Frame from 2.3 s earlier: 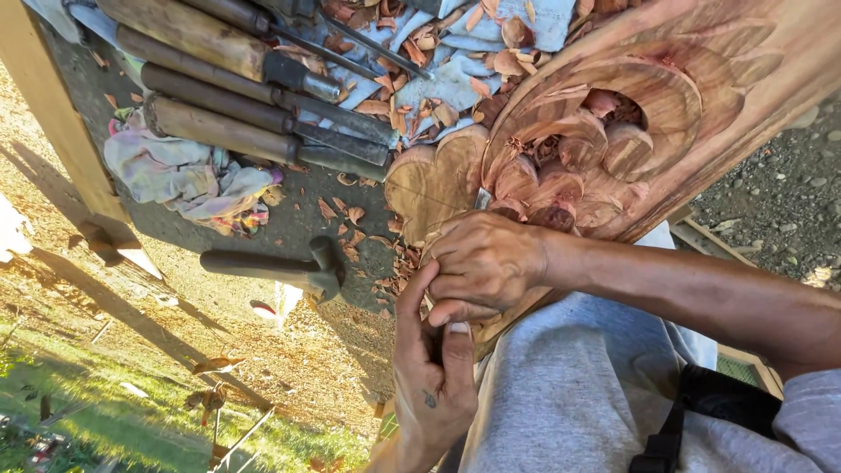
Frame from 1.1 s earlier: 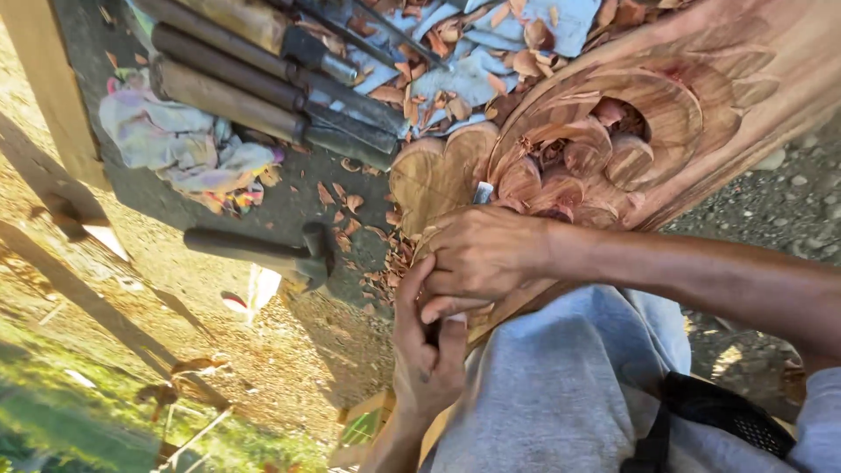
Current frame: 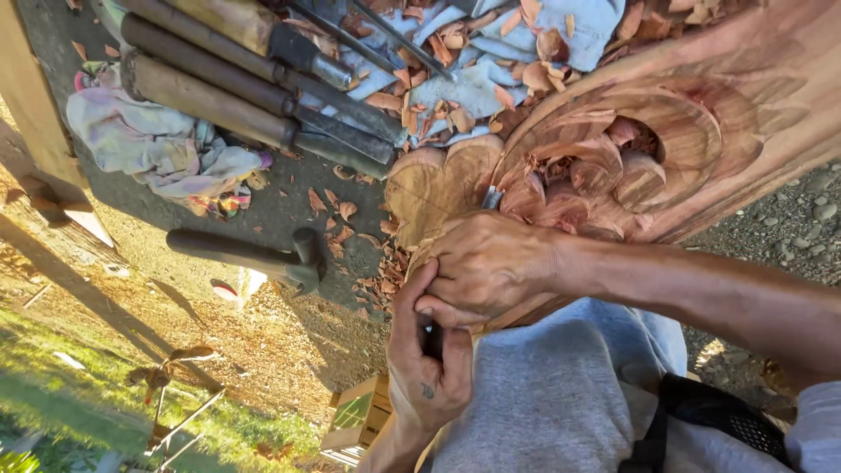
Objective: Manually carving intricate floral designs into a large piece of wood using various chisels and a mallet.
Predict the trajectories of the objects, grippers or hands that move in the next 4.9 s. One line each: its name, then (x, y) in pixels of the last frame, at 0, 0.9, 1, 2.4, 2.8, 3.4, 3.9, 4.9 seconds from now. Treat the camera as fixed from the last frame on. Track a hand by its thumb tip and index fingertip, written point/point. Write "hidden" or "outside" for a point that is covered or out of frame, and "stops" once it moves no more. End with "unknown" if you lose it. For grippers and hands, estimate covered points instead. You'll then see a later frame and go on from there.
dark wooden-handled chisel: (456, 276) (462, 230) (424, 238) (456, 269) (461, 285) (462, 266) (439, 245) (404, 393)
left hand: (448, 321)/(425, 266) (464, 241)/(485, 177) (452, 229)/(474, 180) (449, 310)/(440, 301) (458, 316)/(455, 305) (453, 299)/(449, 287) (439, 266)/(427, 256) outside/(369, 396)
right hand: (429, 313)/(472, 293) (438, 244)/(433, 202) (446, 254)/(435, 200) (422, 295)/(444, 272) (428, 305)/(461, 280) (423, 284)/(453, 270) (427, 282)/(417, 234) (428, 417)/(408, 381)

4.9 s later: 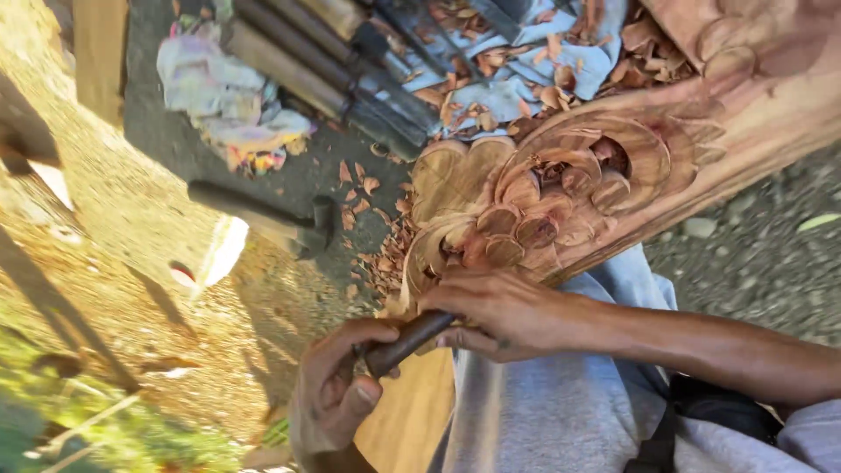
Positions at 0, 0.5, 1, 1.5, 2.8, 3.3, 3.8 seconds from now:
dark wooden-handled chisel: (427, 326) (439, 338) (476, 271) (492, 256) (483, 253) (524, 269) (495, 259)
black claw hammer: (267, 218) (267, 218) (347, 318) (491, 468) (537, 367) (504, 383) (531, 385)
left hand: (384, 377)/(393, 330) (261, 225)/(244, 192) (366, 326)/(363, 331) (521, 393)/(501, 406) (549, 346)/(534, 370) (524, 342)/(524, 373) (544, 357)/(539, 380)
right hand: (443, 352)/(427, 322) (441, 367)/(431, 337) (449, 297)/(481, 285) (466, 273)/(500, 258) (458, 272)/(500, 252) (523, 311)/(544, 276) (476, 275)/(508, 253)

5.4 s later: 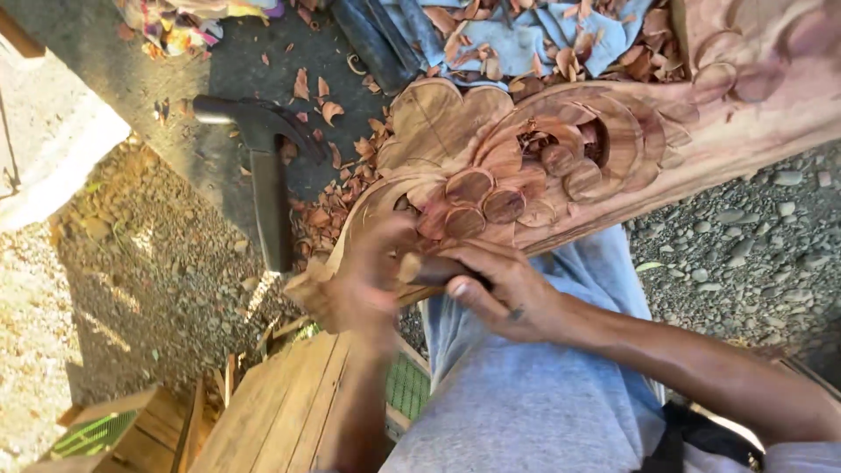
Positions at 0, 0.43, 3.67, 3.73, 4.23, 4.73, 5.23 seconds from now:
dark wooden-handled chisel: (447, 272) (380, 194) (507, 32) (514, 39) (528, 44) (536, 187) (518, 295)
left hand: (414, 262)/(401, 228) (345, 195)/(374, 149) (493, 69)/(517, 29) (530, 62)/(528, 27) (541, 58)/(542, 28) (559, 232)/(510, 168) (501, 342)/(503, 305)
right hand: (450, 286)/(435, 266) (657, 195)/(641, 150) unknown

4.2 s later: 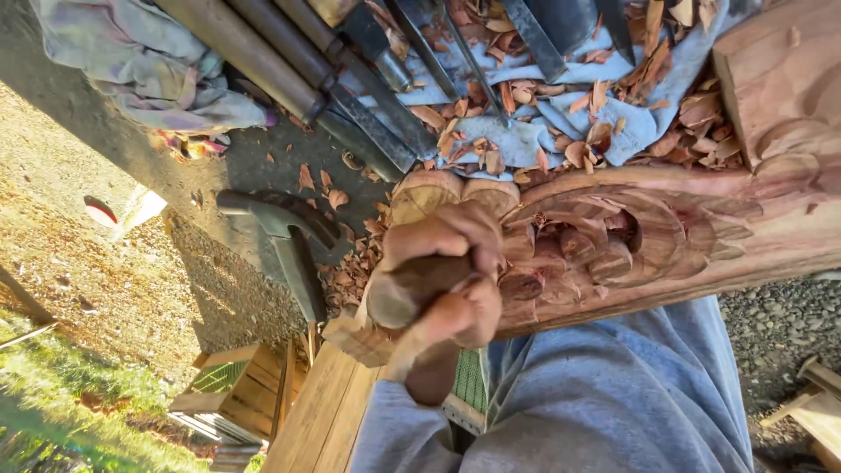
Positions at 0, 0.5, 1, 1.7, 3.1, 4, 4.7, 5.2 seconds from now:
dark wooden-handled chisel: (427, 280) (422, 448) (464, 460) (463, 327) (457, 310) (464, 309) (445, 299) (452, 304)
left hand: (430, 311)/(452, 239) outside/(417, 401) outside (456, 356)/(457, 334) (454, 334)/(449, 324) (463, 336)/(434, 324) (435, 326)/(426, 308) (446, 328)/(433, 311)
right hand: (790, 138)/(790, 58) (826, 188)/outside outside/(431, 400) (453, 331)/(403, 319) (468, 365)/(450, 311) (441, 350)/(467, 297) (437, 326)/(451, 296) (445, 352)/(457, 304)

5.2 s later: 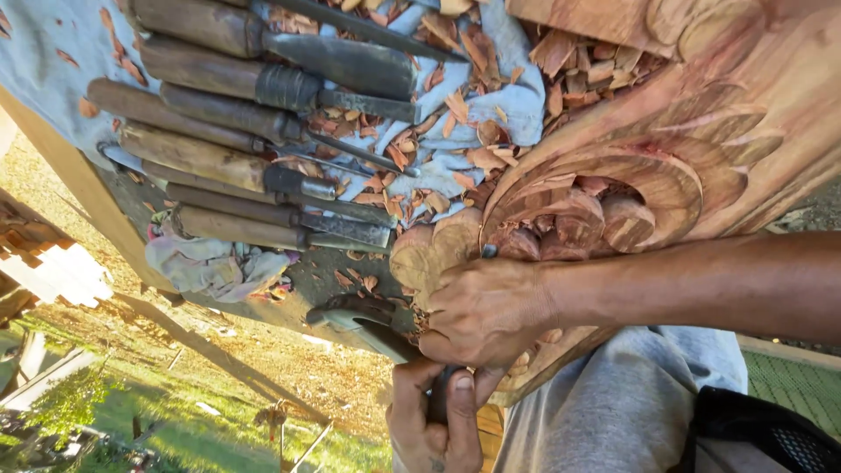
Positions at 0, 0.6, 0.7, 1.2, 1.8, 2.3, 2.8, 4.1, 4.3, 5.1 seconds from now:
dark wooden-handled chisel: (457, 348) (446, 337) (447, 322) (447, 347) (447, 332) (446, 319) (467, 351) (440, 352) (432, 344) (429, 339)
left hand: (457, 376)/(444, 363) (446, 366)/(430, 361) (445, 348)/(424, 341) (445, 375)/(432, 376) (442, 360)/(426, 351) (440, 347)/(420, 346) (476, 383)/(462, 379) (444, 374)/(426, 374) (427, 366)/(410, 370) (428, 359)/(408, 362)
right hand: (469, 401)/(458, 348) (457, 380)/(456, 334) (450, 395)/(455, 334) (448, 370)/(452, 342) (446, 376)/(456, 331) (440, 334)/(440, 313) (474, 375)/(462, 361) (452, 389)/(441, 346) (438, 360)/(436, 340) (429, 362)/(424, 335)

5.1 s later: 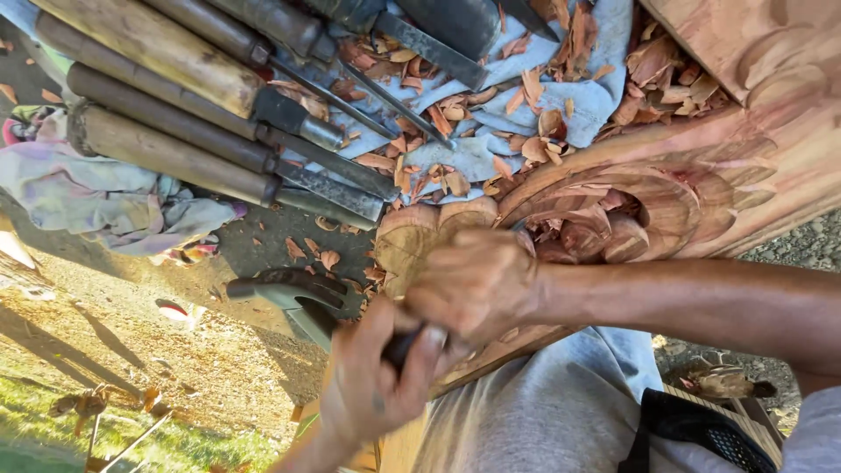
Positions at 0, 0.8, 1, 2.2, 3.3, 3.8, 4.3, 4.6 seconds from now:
dark wooden-handled chisel: (434, 313) (426, 317) (443, 323) (456, 309) (448, 281) (453, 310) (444, 289) (449, 307)
left hand: (431, 334)/(405, 335) (425, 333)/(404, 328) (436, 352)/(417, 352) (457, 341)/(438, 335) (444, 302)/(418, 306) (456, 334)/(433, 337) (431, 308)/(409, 310) (446, 346)/(422, 341)
right hand: (428, 337)/(432, 308) (429, 322)/(430, 291) (434, 328)/(448, 311) (452, 323)/(461, 305) (441, 314)/(452, 286) (438, 337)/(453, 297) (420, 331)/(454, 291) (444, 334)/(448, 305)

